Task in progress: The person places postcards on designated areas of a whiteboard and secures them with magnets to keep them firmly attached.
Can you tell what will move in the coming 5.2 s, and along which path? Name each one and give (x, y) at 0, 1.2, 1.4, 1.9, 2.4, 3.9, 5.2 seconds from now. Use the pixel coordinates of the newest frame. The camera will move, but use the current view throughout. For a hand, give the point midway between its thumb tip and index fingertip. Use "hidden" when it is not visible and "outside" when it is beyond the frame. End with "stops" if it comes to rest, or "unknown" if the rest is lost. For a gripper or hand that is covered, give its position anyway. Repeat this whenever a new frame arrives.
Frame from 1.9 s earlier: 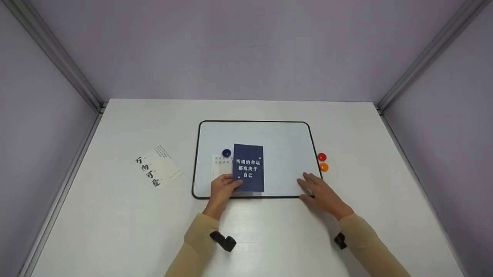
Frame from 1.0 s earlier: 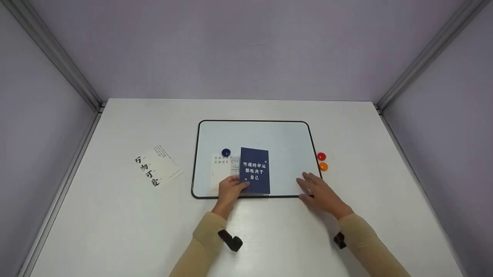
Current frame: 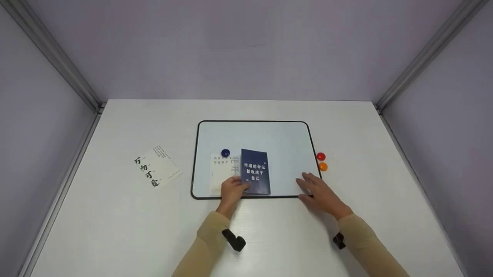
left hand: (248, 181) (249, 182) (248, 182) (248, 181) (244, 179) (259, 196) unknown
right hand: (298, 186) (299, 185) (299, 185) (298, 185) (298, 187) (299, 180) (318, 168)

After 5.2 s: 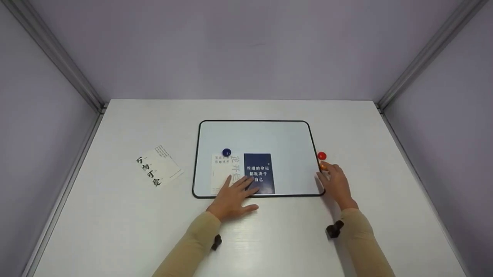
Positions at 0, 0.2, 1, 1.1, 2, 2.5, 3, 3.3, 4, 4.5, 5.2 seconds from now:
orange round magnet: (324, 165) (324, 165) (324, 165) (324, 165) (324, 165) (324, 165) (322, 162) (320, 161) (312, 158) (305, 156) (298, 156)
right hand: (319, 167) (320, 166) (326, 164) (325, 164) (324, 164) (324, 163) (322, 161) (320, 160) (311, 157) (304, 157) (297, 156)

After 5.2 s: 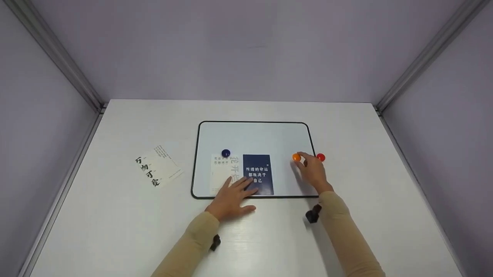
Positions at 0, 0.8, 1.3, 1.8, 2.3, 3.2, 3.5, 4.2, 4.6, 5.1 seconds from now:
orange round magnet: (297, 157) (284, 157) (279, 155) (274, 153) (270, 154) (261, 155) (261, 155) (259, 153) stops
right hand: (296, 157) (284, 156) (279, 154) (274, 152) (269, 153) (261, 154) (261, 154) (260, 152) stops

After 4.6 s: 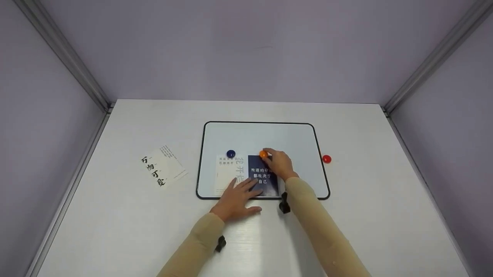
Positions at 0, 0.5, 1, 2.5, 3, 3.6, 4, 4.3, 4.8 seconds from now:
left hand: (263, 197) (262, 197) (263, 197) (264, 192) (263, 188) (256, 185) (252, 183) (250, 182) (245, 180)
right hand: (263, 153) (262, 153) (262, 153) (261, 154) (262, 157) (267, 162) (272, 163) (275, 164) (284, 169)

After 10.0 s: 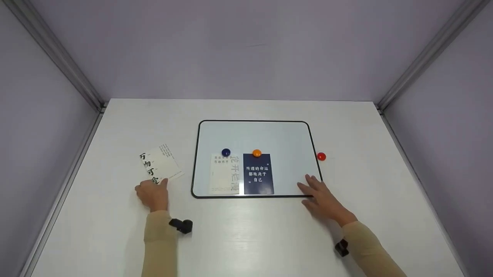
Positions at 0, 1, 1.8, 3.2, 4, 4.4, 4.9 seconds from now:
white postcard with bold black calligraphy: (161, 164) (163, 163) (164, 160) (174, 157) (186, 157) (190, 157) (196, 156)
left hand: (161, 181) (158, 178) (162, 174) (175, 173) (185, 172) (190, 172) (195, 171)

